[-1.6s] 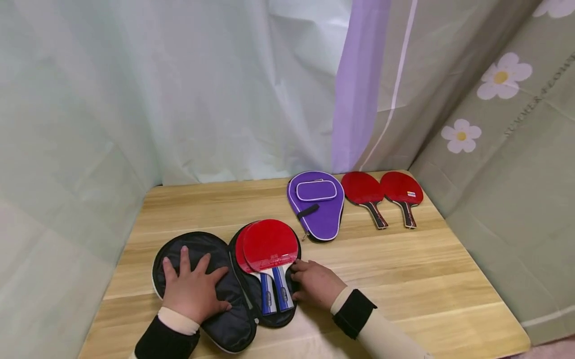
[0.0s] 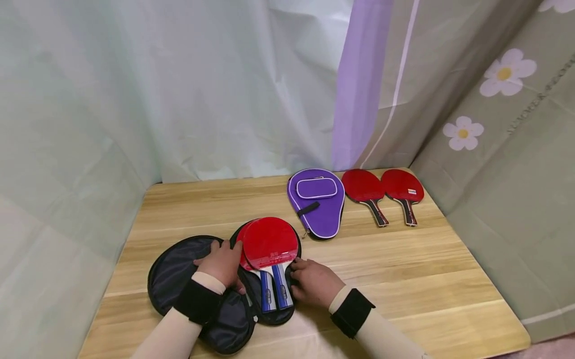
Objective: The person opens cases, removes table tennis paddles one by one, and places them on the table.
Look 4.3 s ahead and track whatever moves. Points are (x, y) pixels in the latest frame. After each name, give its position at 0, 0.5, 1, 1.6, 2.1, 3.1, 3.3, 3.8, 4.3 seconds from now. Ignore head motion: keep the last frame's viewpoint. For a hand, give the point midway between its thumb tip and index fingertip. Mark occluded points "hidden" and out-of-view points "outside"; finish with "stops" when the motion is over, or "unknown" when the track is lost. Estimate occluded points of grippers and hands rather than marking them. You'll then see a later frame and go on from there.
red paddle with blue handle: (273, 255) (273, 255) (273, 255) (273, 254) (273, 255) (314, 243) (327, 241) (366, 237) (398, 241)
right hand: (282, 281) (275, 285) (273, 287) (275, 287) (280, 286) (315, 276) (326, 275) (359, 272) (388, 274)

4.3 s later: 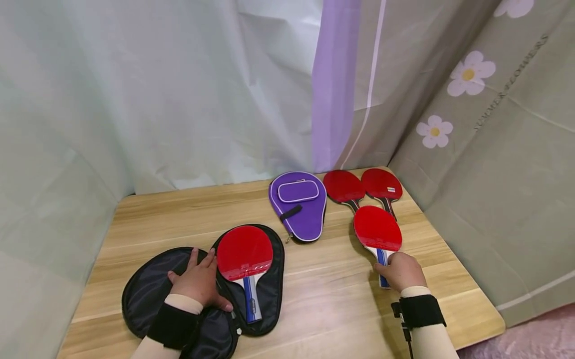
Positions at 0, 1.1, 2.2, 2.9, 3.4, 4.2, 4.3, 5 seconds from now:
red paddle with blue handle: (379, 239) (424, 250) stops
right hand: (371, 272) (414, 282) (416, 275) (413, 273) (320, 252) (254, 287) (250, 290) (245, 295)

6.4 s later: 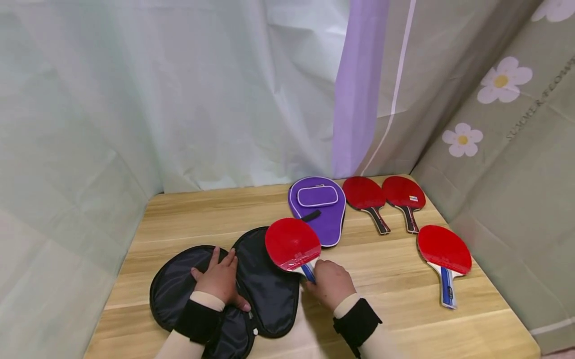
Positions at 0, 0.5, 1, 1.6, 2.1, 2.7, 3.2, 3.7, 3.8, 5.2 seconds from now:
red paddle with blue handle: (298, 254) (350, 248) (377, 262) (382, 266) stops
left hand: (232, 285) (232, 285) (232, 284) (232, 284) (232, 284) (230, 285) (231, 285) (232, 285) (232, 285) (179, 271)
right hand: (304, 284) (350, 281) (379, 295) (387, 300) (388, 299) (386, 294) (341, 265) (280, 266) (275, 268) (264, 282)

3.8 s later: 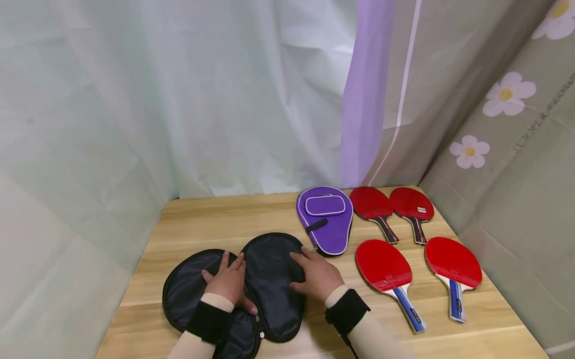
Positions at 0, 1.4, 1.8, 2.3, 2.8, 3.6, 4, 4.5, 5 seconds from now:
olive green paddle case with black lining: (242, 293) (243, 292) (244, 291) (249, 289) (267, 284) (277, 285) (275, 283) (271, 279) (267, 267)
left hand: (240, 288) (190, 272) (189, 260) (211, 245) (246, 257) (277, 272) (276, 271) (272, 281) (280, 302)
right hand: (282, 272) (271, 286) (271, 287) (272, 289) (277, 287) (296, 278) (291, 283) (281, 285) (278, 269)

